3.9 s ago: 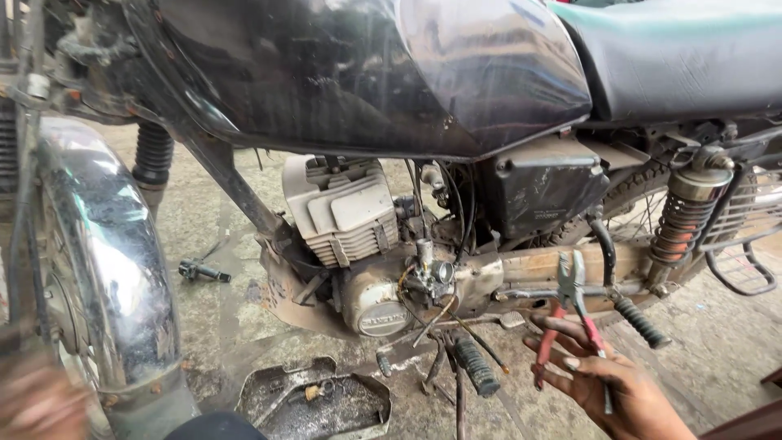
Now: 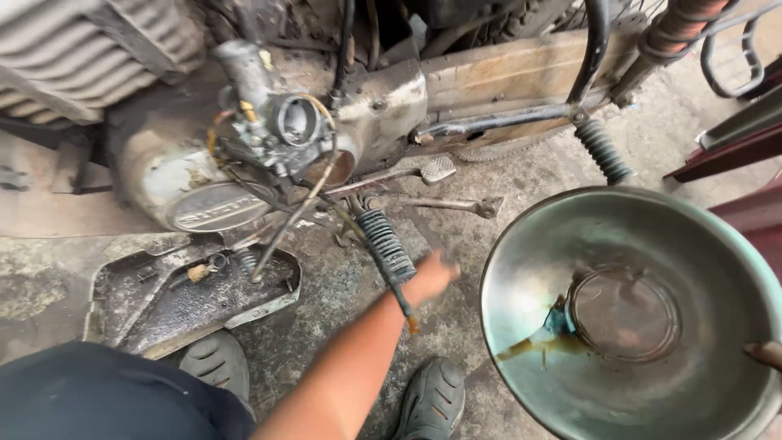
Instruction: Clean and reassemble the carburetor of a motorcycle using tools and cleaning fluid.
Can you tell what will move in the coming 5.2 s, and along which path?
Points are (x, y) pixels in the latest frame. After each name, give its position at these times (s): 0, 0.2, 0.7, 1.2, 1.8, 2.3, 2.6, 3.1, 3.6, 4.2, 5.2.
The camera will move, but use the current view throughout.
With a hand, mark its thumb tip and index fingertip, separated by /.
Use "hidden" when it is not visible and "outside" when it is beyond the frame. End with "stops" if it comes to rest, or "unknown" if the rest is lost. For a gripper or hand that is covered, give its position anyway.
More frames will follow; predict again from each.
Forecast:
red-handled pliers: hidden outside (718, 272) (730, 263) (570, 181) (520, 167) (469, 191) (423, 211) (439, 198) (437, 179) (410, 213)
round steel bowl: (635, 320) (606, 314) (469, 312) (345, 325) (332, 318) stops
metal carburetor with hoses: (274, 122) (274, 122) (274, 122) (274, 122) (274, 122) (286, 83) (211, 114) (198, 133) (217, 134) (240, 127) (157, 152)
left hand: (457, 269)/(440, 249) (473, 325)/(446, 311) (355, 292)/(358, 288) (263, 315)/(256, 312) (209, 217)/(160, 187) (319, 130)/(243, 28) (212, 171)/(195, 52) (207, 191)/(145, 64) (225, 181)/(154, 69) (157, 188)/(226, 80) (146, 145)/(184, 91)
right hand: (766, 359)/(748, 360) (723, 338)/(711, 333) (692, 299)/(683, 304) (707, 290)/(681, 295) (574, 223)/(548, 217) (540, 221)/(511, 212) (488, 256)/(465, 235) (452, 258)/(458, 253) (457, 240)/(457, 228) (446, 212)/(428, 193) (424, 276)/(414, 258)

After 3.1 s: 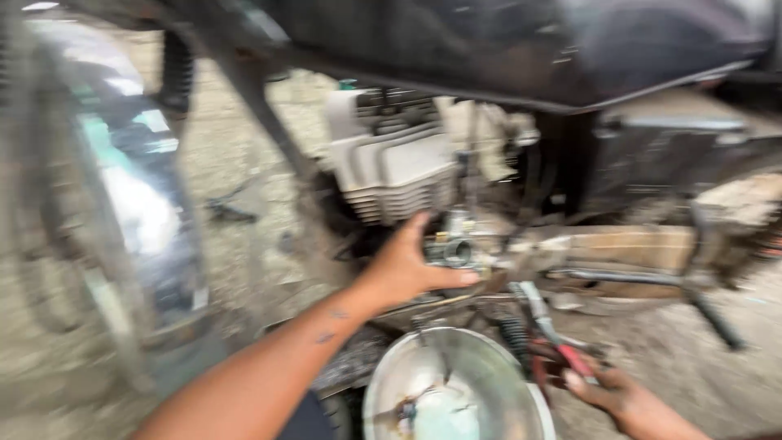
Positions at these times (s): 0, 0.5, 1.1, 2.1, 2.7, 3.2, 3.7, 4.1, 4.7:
red-handled pliers: (545, 332) (554, 327) (553, 311) (552, 325) (509, 292) (491, 293) (503, 286) (499, 287) (481, 268)
metal carburetor with hoses: (455, 251) (459, 253) (476, 252) (447, 258) (446, 260) (424, 252) (428, 253) (431, 256) (436, 253)
left hand: (469, 280)/(430, 213) (475, 277)/(426, 214) (458, 274)/(456, 224) (461, 255)/(462, 232) (460, 265)/(453, 238) (424, 236)/(440, 258) (432, 242)/(446, 226) (432, 262)/(429, 217) (431, 269)/(450, 231)
right hand: (572, 377)/(573, 378) (571, 368)/(568, 359) (562, 339)/(542, 322) (561, 374)/(550, 362) (513, 350)/(500, 315) (507, 349)/(481, 324) (557, 352)/(499, 308) (595, 347)/(486, 294) (564, 314)/(459, 267)

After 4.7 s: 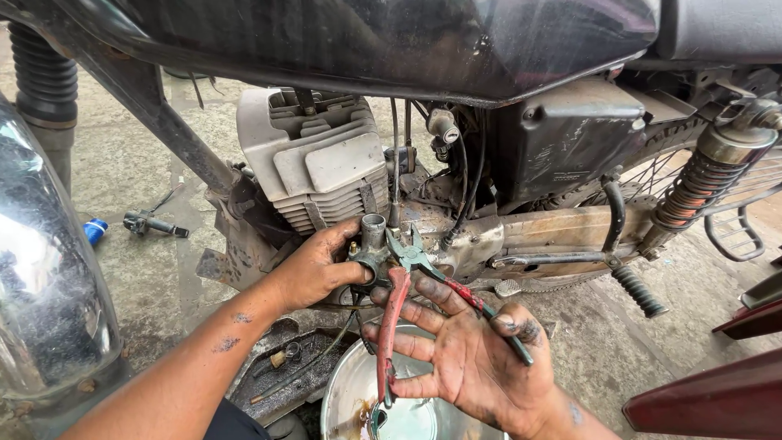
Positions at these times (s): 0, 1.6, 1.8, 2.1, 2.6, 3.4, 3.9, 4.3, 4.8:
red-handled pliers: (415, 275) hidden hidden (439, 304) (447, 277) (408, 250) (395, 239) (359, 235) (351, 232)
metal carburetor with hoses: (371, 257) (366, 258) (362, 260) (362, 267) (358, 275) (340, 260) (322, 253) (295, 246) (291, 244)
left hand: (367, 274)/(384, 232) (365, 291)/(389, 231) (352, 289)/(384, 242) (355, 280)/(376, 238) (357, 268)/(369, 258) (343, 264)/(327, 222) (330, 262)/(320, 221) (296, 253)/(285, 213) (284, 242)/(281, 220)

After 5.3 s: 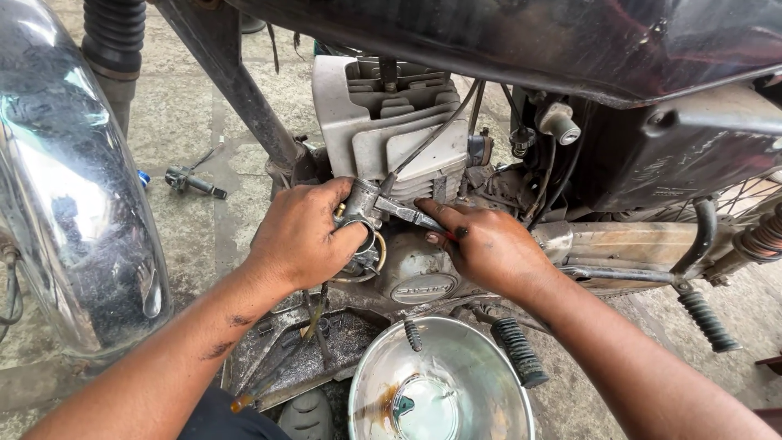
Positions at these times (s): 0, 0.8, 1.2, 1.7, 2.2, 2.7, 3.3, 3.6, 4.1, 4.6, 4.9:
red-handled pliers: (422, 220) (432, 221) (436, 236) (425, 233) (419, 228) (416, 229) (429, 240) (440, 242) (434, 240) (427, 241) (415, 231)
metal carburetor with hoses: (359, 227) (357, 235) (359, 242) (350, 234) (364, 230) (364, 233) (376, 244) (382, 246) (378, 244) (368, 245) (358, 236)
left hand: (357, 221)/(353, 210) (352, 220)/(361, 217) (346, 229)/(377, 221) (342, 228)/(364, 205) (354, 243)/(346, 196) (346, 240)/(343, 200) (363, 245)/(364, 203) (372, 247)/(384, 206) (369, 243)/(387, 203) (355, 248)/(379, 198) (343, 249)/(347, 196)
right hand: (429, 238)/(420, 199) (436, 238)/(424, 202) (445, 252)/(429, 209) (431, 253)/(423, 204) (421, 249)/(422, 201) (424, 247)/(417, 196) (444, 258)/(437, 206) (451, 254)/(446, 211) (435, 257)/(436, 212) (455, 257)/(434, 218) (451, 259)/(437, 220)

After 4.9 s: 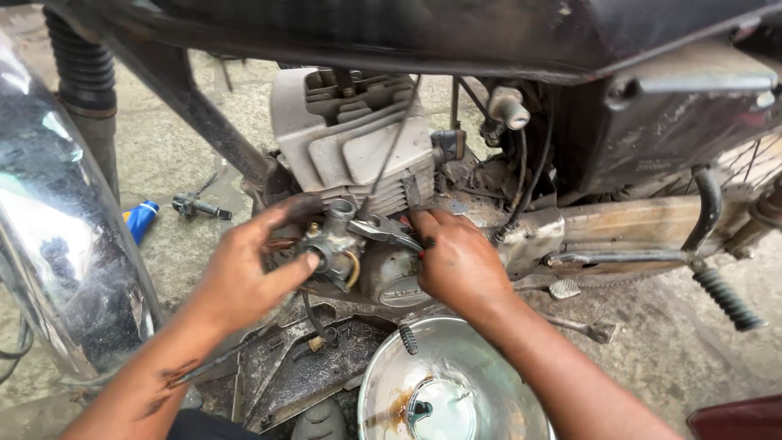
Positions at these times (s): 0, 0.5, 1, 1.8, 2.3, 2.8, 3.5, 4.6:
red-handled pliers: (393, 233) (397, 239) (408, 239) stops
metal carburetor with hoses: (332, 244) (338, 242) (351, 244) (354, 246) (354, 241) (356, 242) (353, 243) (358, 247)
left hand: (317, 259)/(319, 206) (372, 270)/(328, 215) (382, 268)/(364, 224) (382, 262)/(359, 230) (383, 263)/(352, 226) (381, 260)/(345, 211) (382, 264)/(350, 218) (386, 265)/(356, 217)
right hand: (433, 257)/(415, 220) (432, 258)/(421, 223) (440, 259)/(431, 210) (440, 261)/(428, 206) (444, 259)/(432, 205) (447, 258)/(436, 204) (437, 260)/(434, 213) (447, 253)/(432, 222)

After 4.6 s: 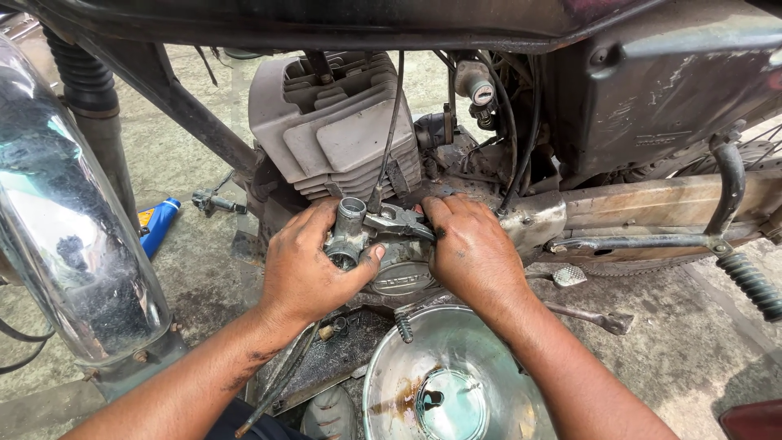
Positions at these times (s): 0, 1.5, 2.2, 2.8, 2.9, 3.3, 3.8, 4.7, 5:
red-handled pliers: (403, 224) (406, 223) (416, 225) (419, 228) (416, 227) (416, 226) (415, 229) (615, 259) (551, 356)
metal carburetor with hoses: (348, 235) (358, 237) (366, 241) (366, 243) (362, 242) (365, 245) (361, 247) (378, 257) (428, 252)
left hand: (377, 252)/(346, 204) (386, 256)/(346, 205) (389, 257)/(363, 205) (391, 260)/(370, 212) (391, 256)/(363, 208) (391, 259)/(362, 218) (389, 258)/(365, 221) (382, 245)/(389, 226) (411, 252)/(418, 228)
right hand: (443, 238)/(426, 208) (438, 244)/(430, 194) (449, 240)/(432, 209) (452, 244)/(436, 209) (451, 240)/(437, 211) (449, 241)/(435, 215) (449, 244)/(433, 213) (610, 229)/(577, 225) (547, 322)/(541, 341)

